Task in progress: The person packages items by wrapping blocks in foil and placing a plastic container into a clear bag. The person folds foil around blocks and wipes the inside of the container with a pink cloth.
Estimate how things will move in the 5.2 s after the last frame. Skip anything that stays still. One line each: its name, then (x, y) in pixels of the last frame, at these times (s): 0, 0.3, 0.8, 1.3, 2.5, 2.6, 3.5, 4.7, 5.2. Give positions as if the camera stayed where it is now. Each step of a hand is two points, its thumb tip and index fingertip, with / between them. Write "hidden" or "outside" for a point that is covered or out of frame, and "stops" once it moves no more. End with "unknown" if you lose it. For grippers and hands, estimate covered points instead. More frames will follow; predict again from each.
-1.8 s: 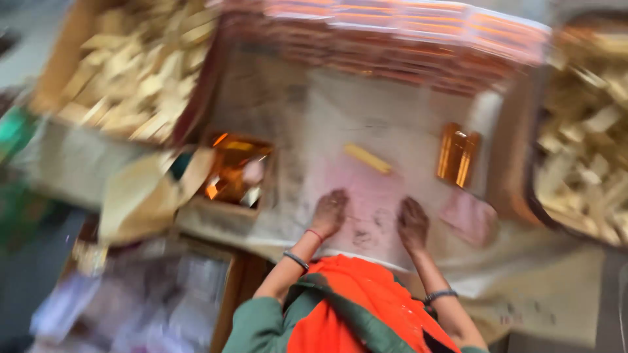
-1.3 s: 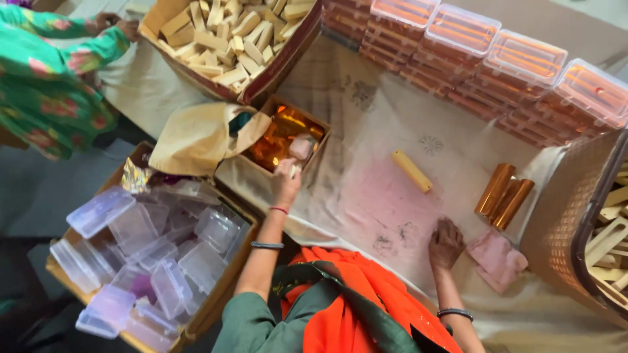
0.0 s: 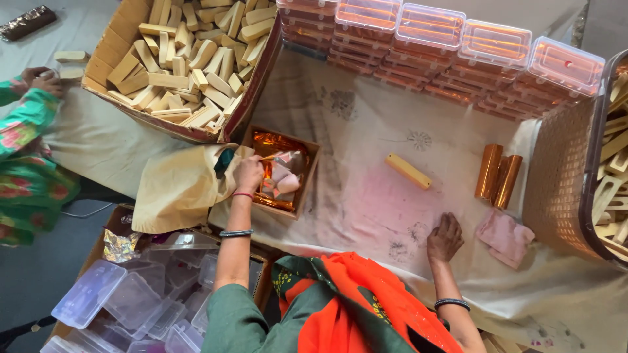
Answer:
orange and silver foil sheet: (280, 167) (275, 157) (356, 178) (379, 200) (381, 198) (381, 197) (313, 177) (309, 180) (328, 181)
pale pink stone: (287, 183) (287, 183) (287, 183) (287, 183) (287, 183) (287, 183) (287, 183) (264, 171) (287, 165)
left hand: (259, 163)/(261, 163) (249, 152)/(251, 152) (338, 173)/(349, 169) (361, 190)/(366, 186) (369, 184)/(379, 184) (369, 184)/(379, 183) (255, 174)/(257, 171) (263, 173)/(273, 168) (264, 174)/(261, 166)
right hand: (439, 226)/(444, 213) (437, 226)/(443, 213) (402, 207)/(392, 202) (410, 194)/(410, 191) (388, 195)/(388, 195) (388, 196)/(389, 195) (300, 195)/(303, 185) (257, 184)/(268, 163) (290, 178)/(289, 158)

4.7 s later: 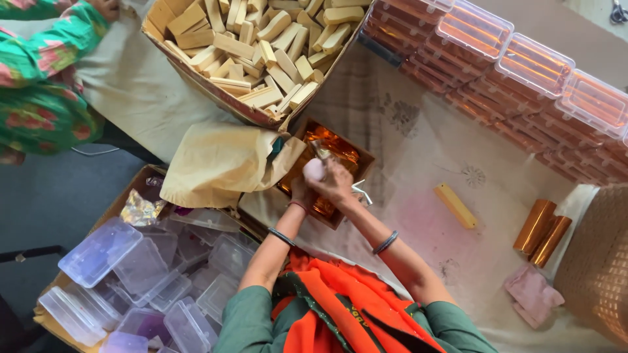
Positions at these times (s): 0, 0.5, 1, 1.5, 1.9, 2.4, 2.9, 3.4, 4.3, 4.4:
orange and silver foil sheet: (361, 192) (374, 196) (398, 206) (432, 235) (408, 241) (410, 243) (413, 246) (422, 219) (436, 228) (435, 231)
orange and silver foil sheet: (319, 154) (323, 158) (321, 185) stops
pale pink stone: (314, 170) (333, 167) (337, 183) stops
left hand: (306, 169)/(318, 166) (307, 171)/(304, 161) (380, 196)/(372, 183) (423, 219)/(421, 223) (403, 230)/(407, 230) (408, 228)/(407, 228) (405, 233)/(405, 231) (407, 229)/(404, 225) (436, 250)/(439, 238) (428, 255)/(436, 241)
right hand: (307, 183)/(321, 164) (335, 182)/(340, 162) (419, 182)/(415, 182) (425, 255)/(430, 247) (460, 260)/(462, 257) (430, 240)/(437, 236) (436, 238)/(447, 235) (444, 231)/(449, 230) (456, 233)/(459, 233) (461, 236)/(465, 235)

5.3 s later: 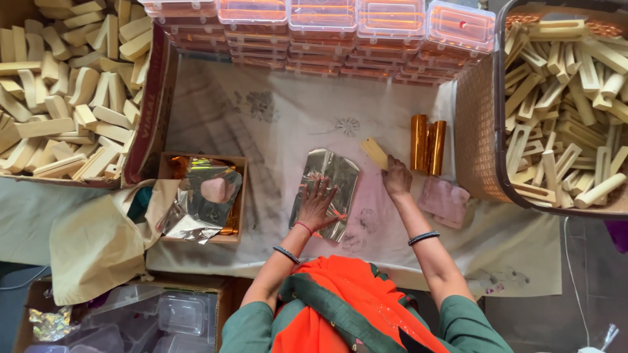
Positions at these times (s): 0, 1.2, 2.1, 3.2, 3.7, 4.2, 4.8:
pale wooden block: (378, 155) (334, 166) (331, 167) (334, 173) (334, 173) (334, 173) hidden
left hand: (343, 219)/(337, 185) (345, 214)/(341, 187) (344, 212)/(341, 186) (345, 212)/(342, 186) (343, 213)/(341, 187) (339, 211)/(340, 189) (323, 178)/(333, 160)
right hand: (381, 171)/(387, 155) (344, 175)/(341, 157) (341, 176)/(338, 160) (359, 154)/(365, 143) (348, 159)/(350, 153) (347, 175)/(346, 172) (349, 183)/(344, 175)

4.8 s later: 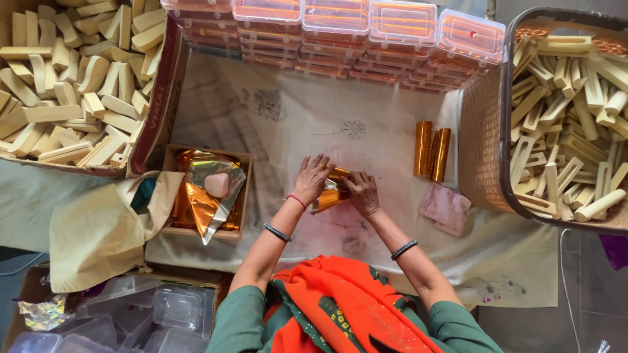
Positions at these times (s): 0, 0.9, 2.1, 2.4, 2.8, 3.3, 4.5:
orange and silver foil sheet: (332, 189) (336, 177) (336, 186) (331, 183) (335, 181) (335, 181) (329, 182)
left hand: (321, 179)/(332, 162) (316, 191)/(330, 169) (327, 203)/(331, 187) (333, 219)/(332, 204) (332, 193)/(327, 177) (329, 186)/(325, 182) (337, 207)/(333, 188)
right hand: (347, 186)/(342, 177) (364, 186)/(361, 181) (348, 184)/(346, 171) (350, 182)/(349, 168) (349, 183)/(349, 169) (350, 184)/(350, 169) (344, 183)/(344, 175)

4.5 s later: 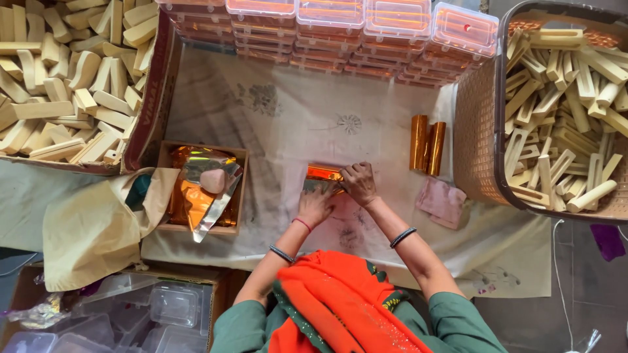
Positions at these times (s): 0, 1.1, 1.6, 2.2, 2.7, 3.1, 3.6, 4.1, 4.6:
orange and silver foil sheet: (325, 179) (324, 184) (325, 184) (325, 186) (326, 180) (339, 156) (337, 155) (346, 154) (347, 154)
left hand: (333, 205)/(329, 186) (337, 196)/(332, 190) (344, 220)/(343, 205) (343, 228)/(341, 210) (343, 225)/(345, 202) (348, 223)/(349, 207) (340, 188)/(339, 184) (337, 148)/(343, 139) (335, 154)/(340, 144)
right hand: (340, 181)/(340, 172) (339, 188)/(342, 180) (341, 180)/(341, 168) (340, 179)/(341, 171) (340, 184)/(341, 170) (351, 160)/(353, 146) (353, 158)/(353, 146) (354, 158)/(355, 144) (357, 155)/(355, 146)

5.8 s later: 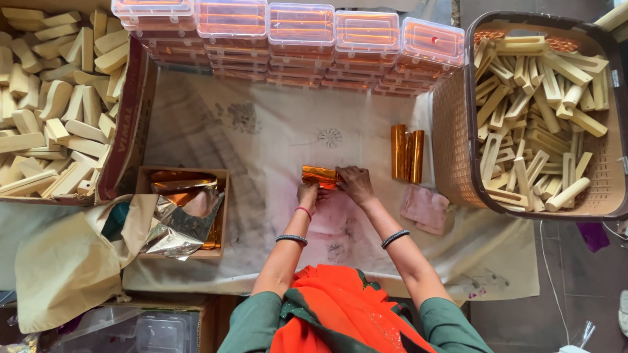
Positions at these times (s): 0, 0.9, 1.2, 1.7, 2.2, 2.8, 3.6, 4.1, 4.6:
orange and silver foil sheet: (321, 176) (321, 180) (319, 179) (318, 179) (318, 178) (321, 182) (322, 181) (363, 151) (386, 142)
right hand: (337, 184)/(336, 168) (336, 185)/(334, 167) (333, 183)/(331, 169) (333, 182)/(331, 174) (332, 183)/(330, 174) (333, 187)/(331, 171) (336, 196)/(336, 181) (362, 173)/(368, 159) (381, 161)/(388, 149)

